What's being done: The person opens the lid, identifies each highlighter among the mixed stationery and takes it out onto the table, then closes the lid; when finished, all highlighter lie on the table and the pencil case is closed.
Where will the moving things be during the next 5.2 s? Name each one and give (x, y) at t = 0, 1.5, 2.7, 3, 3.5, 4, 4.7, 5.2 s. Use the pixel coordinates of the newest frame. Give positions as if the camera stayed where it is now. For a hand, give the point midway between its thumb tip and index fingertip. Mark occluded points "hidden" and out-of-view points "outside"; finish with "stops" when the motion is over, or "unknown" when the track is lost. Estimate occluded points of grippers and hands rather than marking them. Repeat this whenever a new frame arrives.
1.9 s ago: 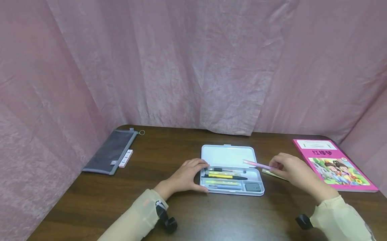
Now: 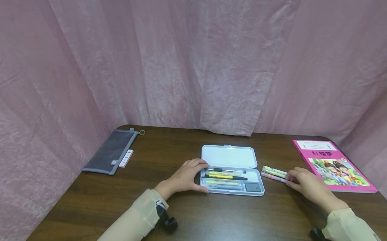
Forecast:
right hand: (283, 182) (275, 164) (235, 171) (231, 174) stops

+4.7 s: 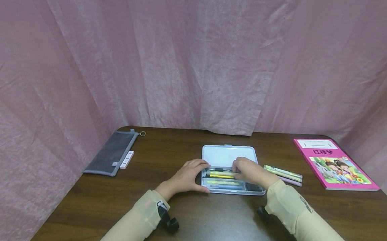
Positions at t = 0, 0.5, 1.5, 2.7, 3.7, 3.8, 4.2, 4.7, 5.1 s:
yellow highlighter: (224, 173) (226, 173) (234, 168) (269, 173) (280, 179) (280, 179) (280, 180) (281, 181) (287, 183)
right hand: (232, 175) (232, 175) (246, 170) (277, 178) (290, 185) (289, 185) (289, 185) (289, 185) (290, 183)

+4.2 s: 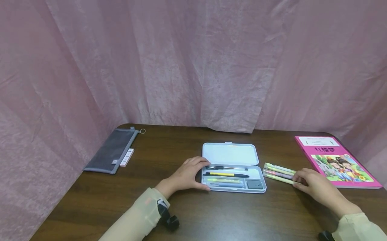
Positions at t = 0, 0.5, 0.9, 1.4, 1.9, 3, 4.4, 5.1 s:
yellow highlighter: (281, 179) (283, 180) (289, 182) stops
right hand: (290, 184) (290, 184) (291, 181) (284, 170) (267, 167) (236, 182) (236, 185) (236, 186)

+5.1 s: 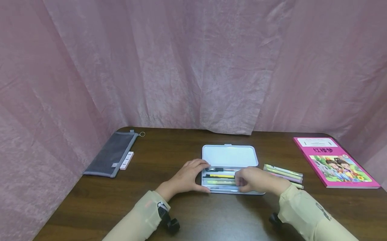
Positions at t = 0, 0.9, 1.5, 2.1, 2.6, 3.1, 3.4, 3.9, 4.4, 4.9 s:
blue highlighter: (225, 187) (231, 184) (245, 172) (263, 170) (282, 177) (286, 182) (286, 184) stops
right hand: (236, 188) (238, 182) (250, 173) (273, 172) (291, 181) (299, 187) (298, 187) (295, 189) (294, 190) (293, 185)

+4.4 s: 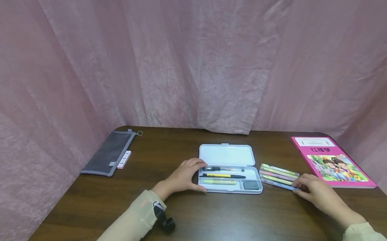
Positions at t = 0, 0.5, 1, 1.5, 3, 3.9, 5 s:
yellow-green highlighter: (220, 182) (220, 182) (220, 182) (220, 182) (220, 182) (222, 182) (240, 175)
right hand: (290, 189) (290, 185) (278, 175) (259, 173) (227, 185) (228, 182) (251, 177)

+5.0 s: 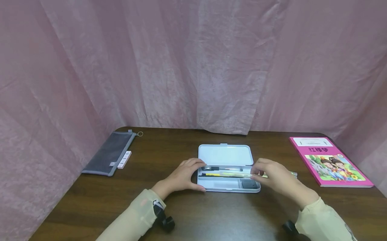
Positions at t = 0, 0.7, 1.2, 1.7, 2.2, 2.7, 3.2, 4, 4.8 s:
yellow-green highlighter: (238, 175) (261, 178) (275, 184) (282, 189) stops
right hand: (249, 176) (272, 182) (287, 188) (295, 194) (292, 196) (292, 195) (292, 194) (285, 184) (259, 164)

